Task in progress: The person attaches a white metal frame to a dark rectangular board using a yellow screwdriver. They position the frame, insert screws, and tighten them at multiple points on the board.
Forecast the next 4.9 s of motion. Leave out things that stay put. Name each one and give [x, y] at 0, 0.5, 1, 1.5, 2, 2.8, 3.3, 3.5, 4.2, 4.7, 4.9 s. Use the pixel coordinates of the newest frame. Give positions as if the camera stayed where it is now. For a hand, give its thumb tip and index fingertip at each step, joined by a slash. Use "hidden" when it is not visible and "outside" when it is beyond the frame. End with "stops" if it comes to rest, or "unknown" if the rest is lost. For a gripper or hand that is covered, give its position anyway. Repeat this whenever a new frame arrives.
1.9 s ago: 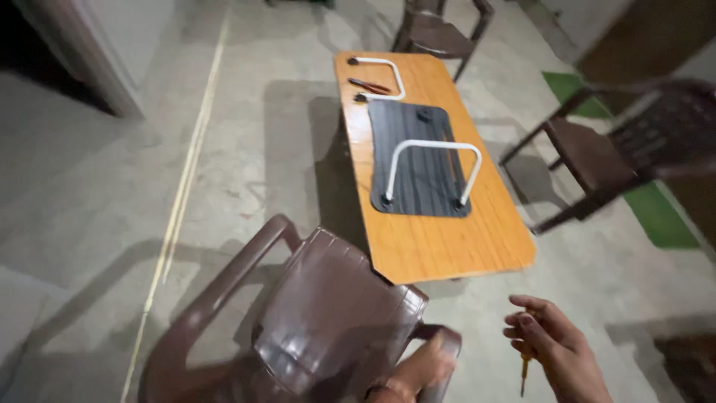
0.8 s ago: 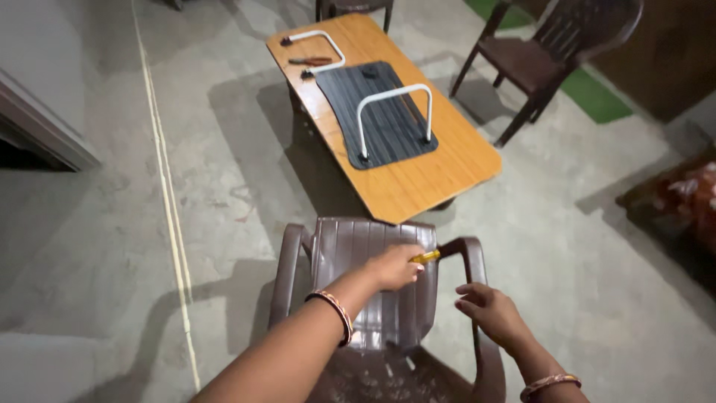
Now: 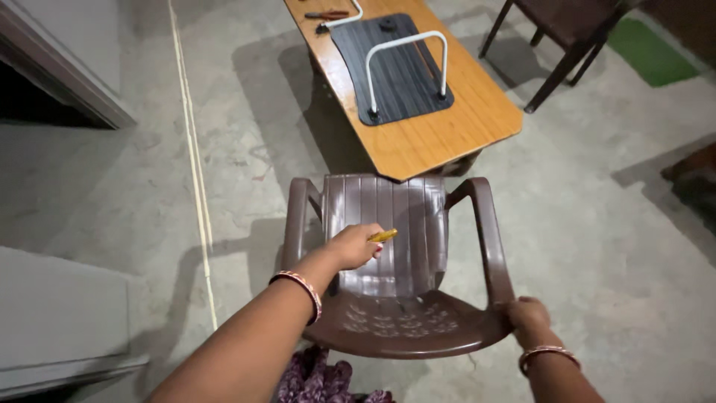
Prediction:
yellow screwdriver: [381, 236] [407, 215] [397, 149] [336, 63] [329, 20] outside outside outside outside outside outside
brown plastic chair: [392, 269] [463, 276] [468, 236] [468, 236] [468, 236] [468, 236] [468, 236] [468, 236] [468, 236] hidden hidden
left hand: [379, 244]/[383, 241] [401, 225]/[407, 222] [395, 157]/[399, 157] [334, 74]/[341, 74] [328, 32]/[337, 31] outside outside outside outside outside outside
right hand: [498, 303]/[509, 301] [594, 292]/[606, 288] [505, 175]/[508, 162] [418, 80]/[421, 74] [418, 38]/[419, 34] outside outside outside outside outside outside

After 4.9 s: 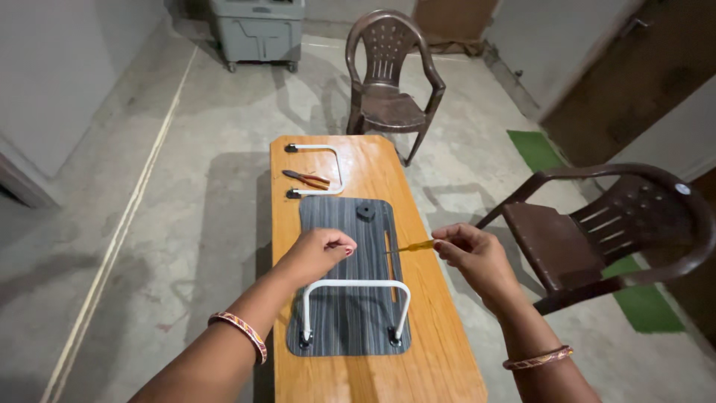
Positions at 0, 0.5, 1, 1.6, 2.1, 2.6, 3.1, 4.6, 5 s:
yellow screwdriver: [417, 246] [417, 250] [405, 239] [418, 272] [416, 300] [411, 306] [412, 305] [436, 331] [433, 310]
left hand: [351, 249]/[353, 247] [340, 251]/[342, 249] [353, 249]/[352, 249] [355, 261]/[356, 256] [334, 293]/[338, 266] [313, 328]/[314, 322] [320, 321]/[308, 301] [373, 326]/[379, 305] [401, 334]/[397, 305]
right hand: [438, 244]/[435, 238] [431, 247]/[431, 241] [419, 231]/[416, 231] [433, 265]/[428, 256] [427, 291]/[423, 282] [418, 297]/[415, 290] [421, 297]/[417, 292] [424, 304]/[417, 297] [439, 298]/[438, 285]

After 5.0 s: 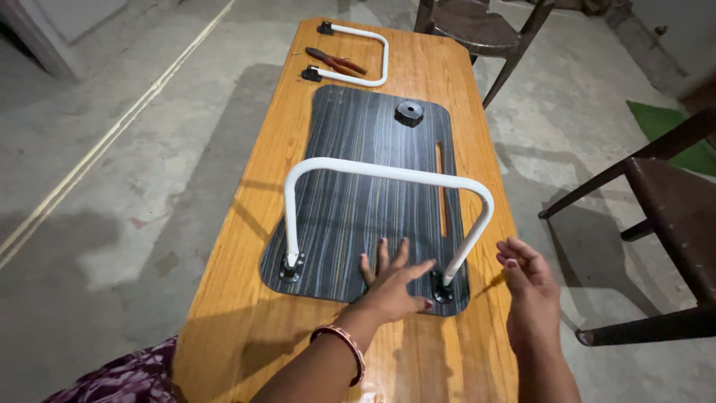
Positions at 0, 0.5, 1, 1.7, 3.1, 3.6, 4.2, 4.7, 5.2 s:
yellow screwdriver: [494, 282] [478, 282] [476, 282] [470, 282] [470, 286] stops
right hand: [510, 264]/[511, 244] [494, 272]/[494, 256] [487, 274]/[487, 253] [479, 270]/[490, 252] [503, 241]/[484, 262] [469, 272]/[494, 277] [476, 282]/[480, 279] [491, 282]/[496, 283] [488, 288]/[480, 284]

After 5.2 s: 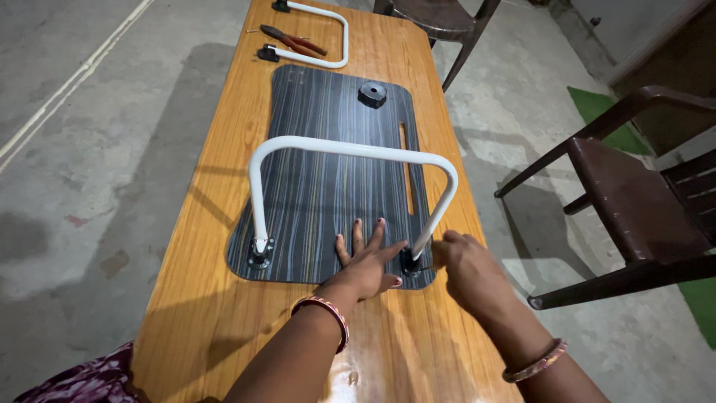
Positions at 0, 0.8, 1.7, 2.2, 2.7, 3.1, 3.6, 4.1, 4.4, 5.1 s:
yellow screwdriver: [436, 265] [435, 264] [435, 266] [401, 243] [332, 239] [321, 237] [320, 244] [355, 261] [387, 265] [392, 254]
dark board with white metal frame: [336, 175] [336, 175] [336, 175] [336, 175] [336, 175] [336, 175] [336, 175] [344, 180] [373, 189] [393, 195]
left hand: [395, 286]/[405, 245] [396, 285]/[403, 244] [425, 238]/[425, 238] [357, 234]/[368, 224] [261, 232]/[263, 212] [284, 235]/[289, 226] [269, 242]/[284, 227] [301, 266]/[304, 250] [327, 276]/[340, 262] [324, 244]/[338, 222]
right hand: [449, 265]/[441, 261] [449, 262]/[437, 257] [451, 269]/[438, 260] [407, 249]/[409, 240] [331, 246]/[338, 238] [323, 238]/[329, 235] [325, 244]/[330, 244] [362, 264]/[367, 263] [392, 276]/[395, 273] [366, 273]/[383, 262]

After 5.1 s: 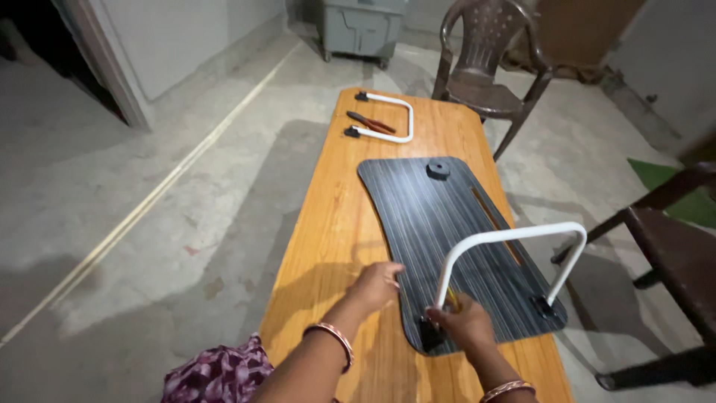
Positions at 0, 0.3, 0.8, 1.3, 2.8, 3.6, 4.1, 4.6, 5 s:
yellow screwdriver: [452, 298] [439, 290] [452, 309] [458, 313] [545, 327] [524, 309] [505, 340] [518, 339] [527, 313]
dark board with white metal frame: [453, 246] [459, 238] [458, 253] [461, 257] [457, 263] [431, 265] [431, 270] [431, 261] [424, 259]
left hand: [393, 285]/[405, 268] [360, 250]/[366, 239] [375, 282]/[381, 270] [374, 297]/[383, 286] [435, 347]/[441, 306] [424, 350]/[439, 326] [412, 339]/[437, 330] [414, 338]/[437, 323] [427, 339]/[446, 323]
right hand: [429, 312]/[444, 306] [425, 314]/[439, 307] [443, 337]/[459, 328] [452, 343]/[465, 325] [541, 339]/[555, 323] [516, 325]/[515, 326] [477, 347]/[498, 350] [488, 333]/[499, 338] [499, 323]/[513, 325]

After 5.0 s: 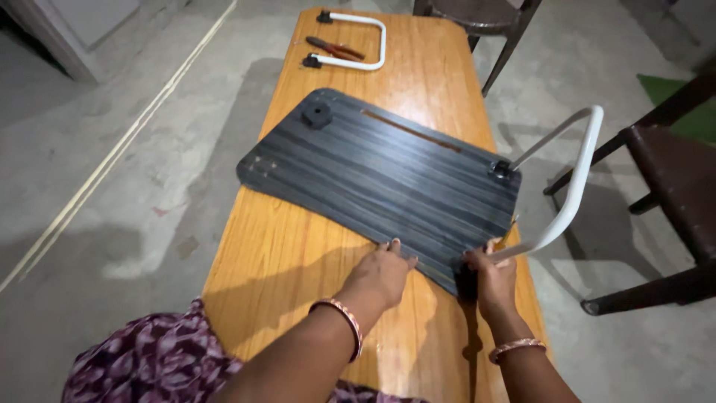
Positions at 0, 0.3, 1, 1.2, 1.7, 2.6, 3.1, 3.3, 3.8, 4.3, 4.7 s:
yellow screwdriver: [500, 241] [509, 242] [509, 310] [503, 307] [507, 307] [502, 304] [496, 306] [503, 301] [495, 304] stops
left hand: [390, 274]/[412, 256] [413, 282]/[426, 266] [473, 287]/[489, 249] [475, 289]/[494, 258] stops
right hand: [470, 253]/[485, 253] [477, 254]/[487, 255] [509, 318]/[517, 321] [505, 319]/[514, 316] [503, 319]/[516, 315] [496, 311]/[509, 317] [497, 309]/[488, 316] [507, 310]/[502, 311] [498, 306]/[487, 307] [499, 307]/[505, 316] [500, 304]/[488, 307]

